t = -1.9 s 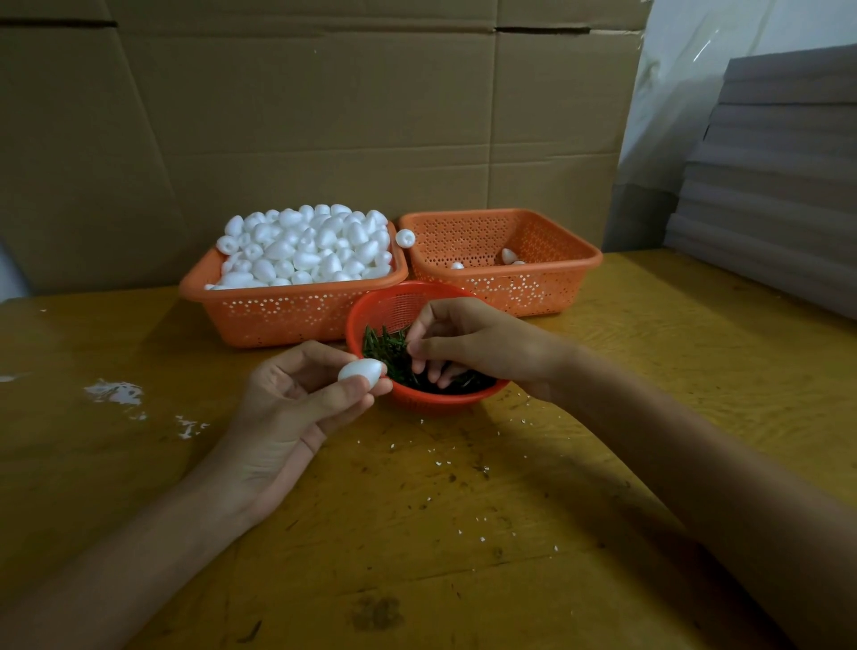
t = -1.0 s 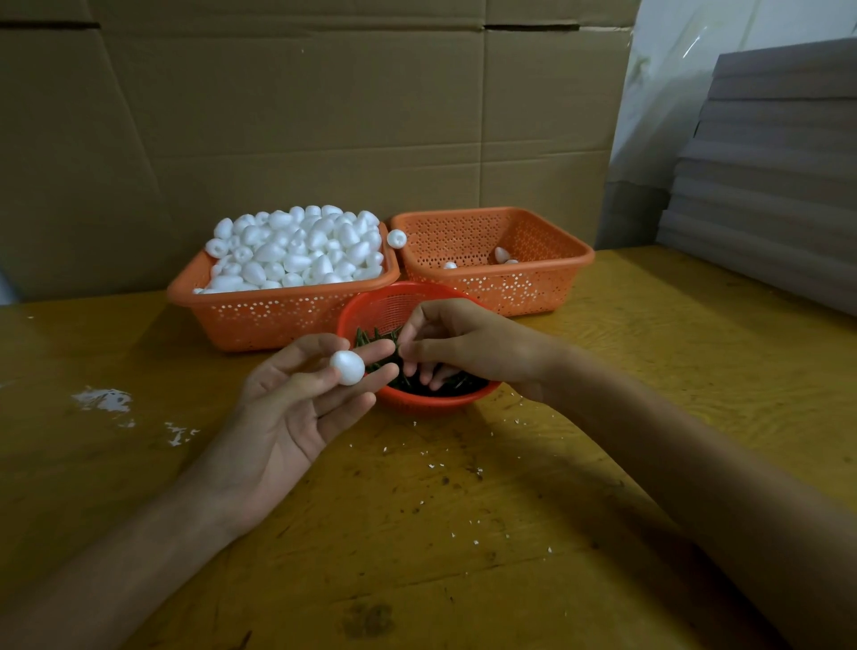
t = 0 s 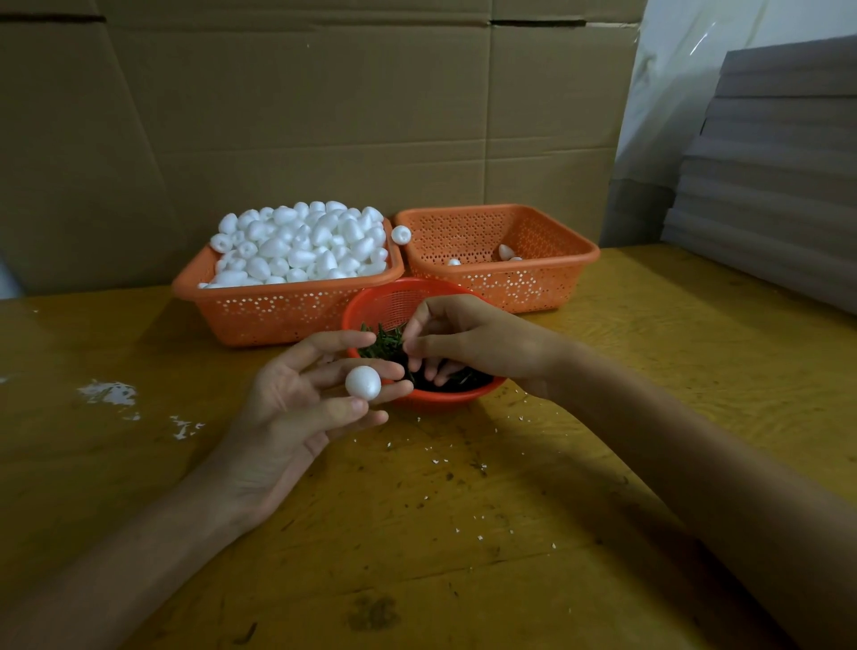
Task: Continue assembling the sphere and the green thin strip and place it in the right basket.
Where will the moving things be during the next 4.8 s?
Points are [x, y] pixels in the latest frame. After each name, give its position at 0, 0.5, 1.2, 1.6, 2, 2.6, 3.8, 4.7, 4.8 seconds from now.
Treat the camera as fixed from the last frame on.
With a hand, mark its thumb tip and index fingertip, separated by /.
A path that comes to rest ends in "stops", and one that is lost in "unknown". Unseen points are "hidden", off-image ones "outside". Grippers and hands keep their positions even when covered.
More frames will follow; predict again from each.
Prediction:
white foam egg: [363, 383] [369, 389] [331, 347] [325, 338] [330, 339] [332, 340] [357, 354] [374, 368] [377, 372]
thin green stem: hidden hidden hidden [382, 324] [362, 344] [362, 341] [374, 368] hidden hidden
left hand: [370, 402]/[377, 340] [384, 399]/[377, 372] [328, 348]/[324, 323] [319, 343]/[320, 315] [321, 350]/[324, 321] [322, 349]/[328, 320] [348, 363]/[347, 327] [374, 380]/[353, 314] [373, 381]/[356, 317]
right hand: [415, 349]/[409, 347] [414, 347]/[410, 347] [417, 338]/[410, 333] [399, 330]/[398, 329] [383, 348]/[384, 341] [388, 345]/[382, 338] [372, 371]/[386, 324] [371, 368]/[376, 318] [370, 368]/[373, 317]

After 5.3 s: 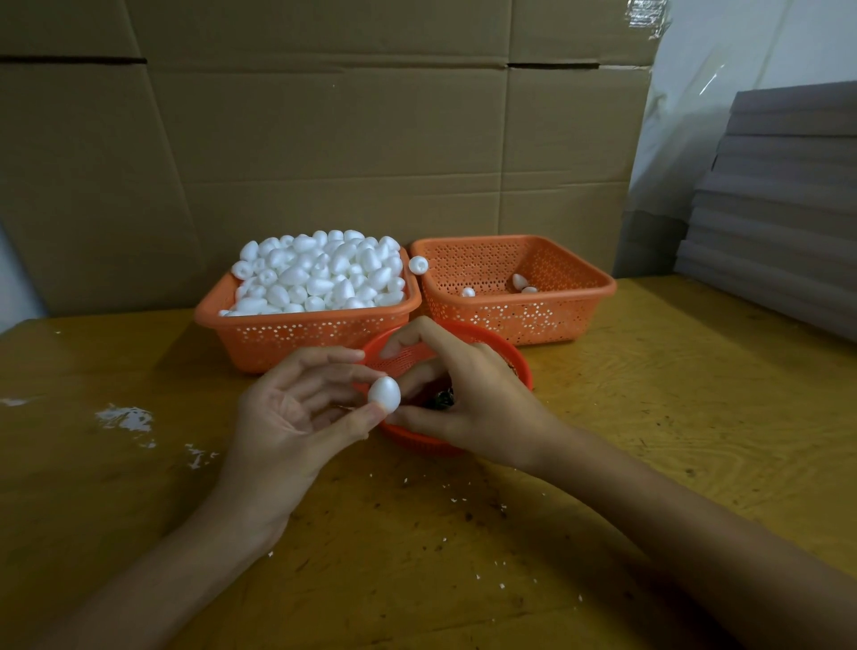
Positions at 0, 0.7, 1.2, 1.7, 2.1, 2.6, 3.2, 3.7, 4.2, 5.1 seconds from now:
white foam egg: [384, 394] [384, 393] [382, 398] [392, 407] [392, 404] [382, 397] [403, 351] [544, 276] hidden hidden
thin green stem: hidden hidden hidden hidden hidden hidden [399, 378] [556, 290] hidden hidden
left hand: [382, 408]/[362, 352] [380, 416]/[370, 359] [378, 418]/[372, 370] [393, 429]/[384, 368] [395, 428]/[379, 369] [384, 422]/[366, 362] [360, 392]/[339, 330] [338, 388]/[333, 357] [338, 389]/[335, 359] [306, 326]/[308, 298]
right hand: [386, 409]/[393, 351] [389, 414]/[397, 353] [389, 410]/[403, 349] [391, 406]/[402, 352] [391, 412]/[395, 357] [392, 413]/[399, 353] [412, 386]/[424, 335] [554, 295]/[558, 289] [553, 276]/[557, 247] [430, 414]/[429, 399]

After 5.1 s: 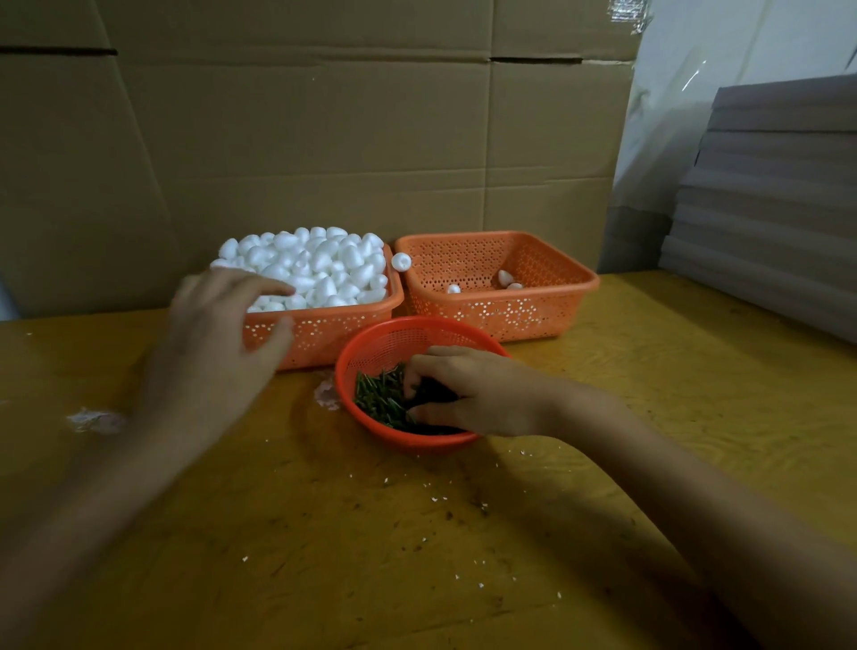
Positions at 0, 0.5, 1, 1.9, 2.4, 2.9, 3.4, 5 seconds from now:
white foam egg: hidden hidden [273, 298] [288, 330] [307, 358] [327, 388] [342, 387] [352, 414]
left hand: [283, 325]/[286, 296] [276, 315]/[281, 300] [261, 312]/[286, 292] [287, 356]/[308, 327] unknown

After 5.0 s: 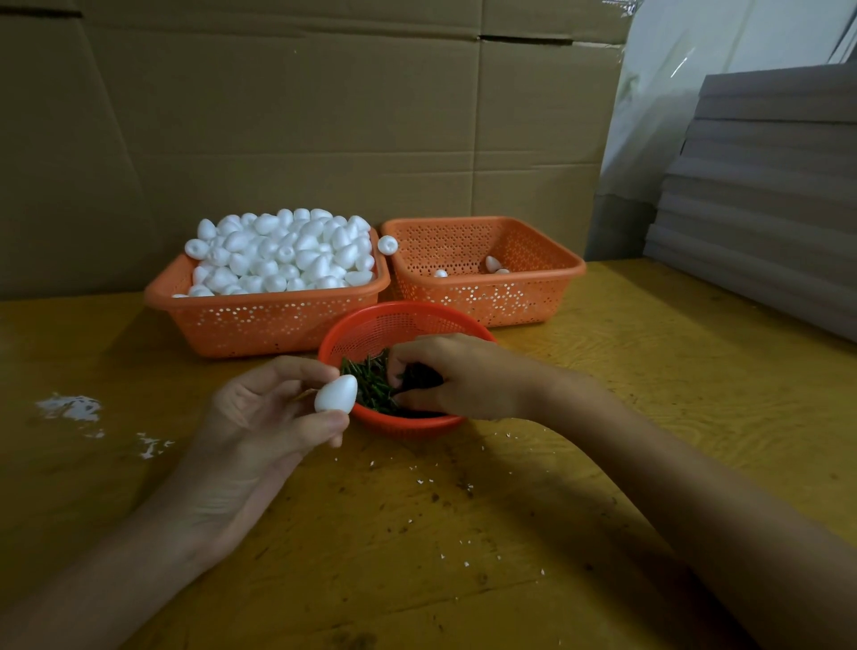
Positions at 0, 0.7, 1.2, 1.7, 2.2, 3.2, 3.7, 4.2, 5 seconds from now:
white foam egg: [336, 395] [333, 387] [337, 387] [337, 390] [336, 392] [306, 365] [312, 367] [315, 369] [326, 378]
thin green stem: hidden hidden hidden hidden [374, 357] [359, 356] [354, 373] [354, 377] [352, 383]
right hand: [398, 399]/[398, 391] [400, 397]/[398, 389] [398, 397]/[399, 390] [399, 393]/[398, 387] [388, 360]/[387, 355] [377, 357]/[379, 357] [377, 372]/[376, 371] [377, 380]/[379, 379] [365, 380]/[365, 379]

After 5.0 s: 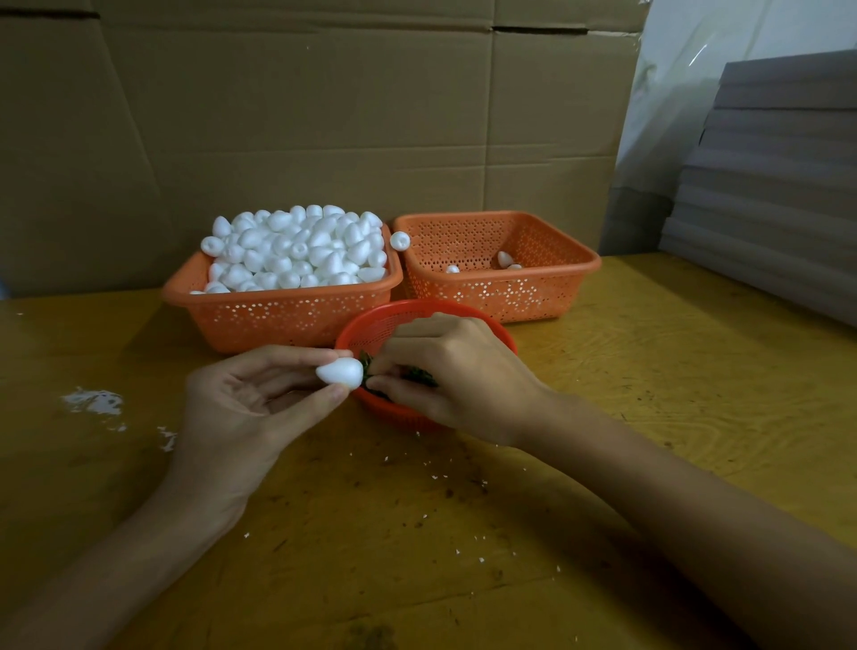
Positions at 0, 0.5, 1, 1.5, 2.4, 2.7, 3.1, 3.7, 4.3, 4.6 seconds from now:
white foam egg: [341, 374] [362, 385] [365, 388] [375, 399] [365, 388] [345, 368] [337, 365] [338, 370] [505, 232] [517, 252]
thin green stem: [367, 379] hidden hidden hidden hidden [362, 388] [355, 388] [356, 389] [509, 252] [521, 266]
right hand: [380, 376]/[379, 375] [373, 391]/[377, 386] [372, 394]/[380, 393] [375, 391]/[383, 386] [375, 394]/[376, 386] [372, 396]/[374, 390] [372, 393]/[373, 389] [370, 397]/[370, 384] [513, 251]/[513, 261] [521, 263]/[524, 278]

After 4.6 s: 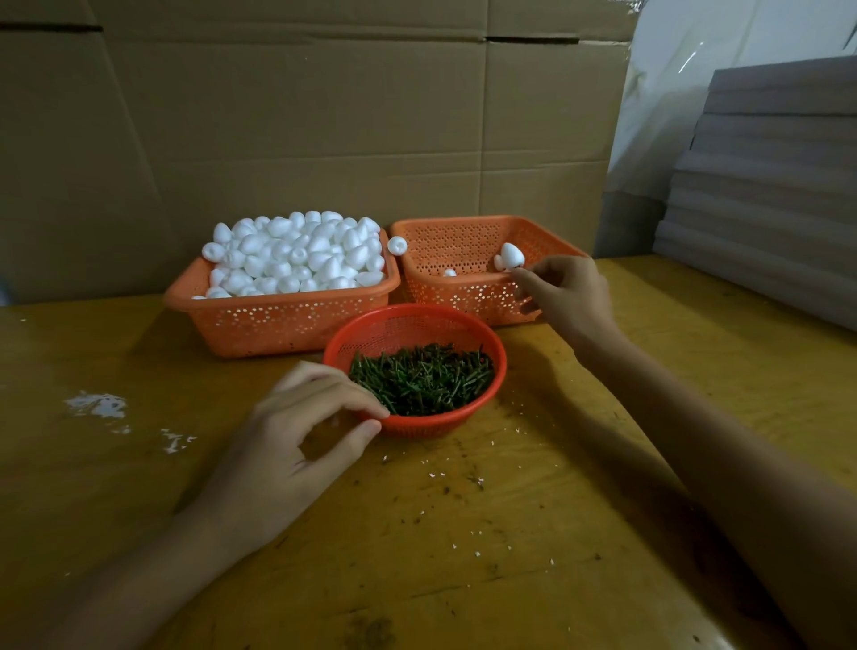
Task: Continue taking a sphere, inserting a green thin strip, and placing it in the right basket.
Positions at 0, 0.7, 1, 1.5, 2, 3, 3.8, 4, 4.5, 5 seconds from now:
white foam egg: hidden hidden hidden hidden hidden hidden [263, 239] [290, 246] [325, 341] [304, 345]
thin green stem: hidden hidden hidden hidden [404, 352] [408, 365] [407, 369] [408, 371] [407, 388] [408, 389]
left hand: [376, 421]/[388, 412] [378, 427]/[395, 412] [379, 430]/[400, 416] [383, 431]/[400, 415] [386, 432]/[404, 416] [287, 280]/[300, 303] [268, 257]/[270, 225] [304, 262]/[293, 230] [328, 358]/[319, 313] [298, 345]/[303, 314]
right hand: [515, 267]/[519, 281] [388, 386]/[384, 382] [394, 389]/[386, 388] [403, 383]/[390, 373] [409, 339]/[407, 337] [414, 351]/[412, 346] [406, 355]/[410, 349] [403, 357]/[409, 355] [395, 371]/[408, 369] [396, 372]/[408, 369]

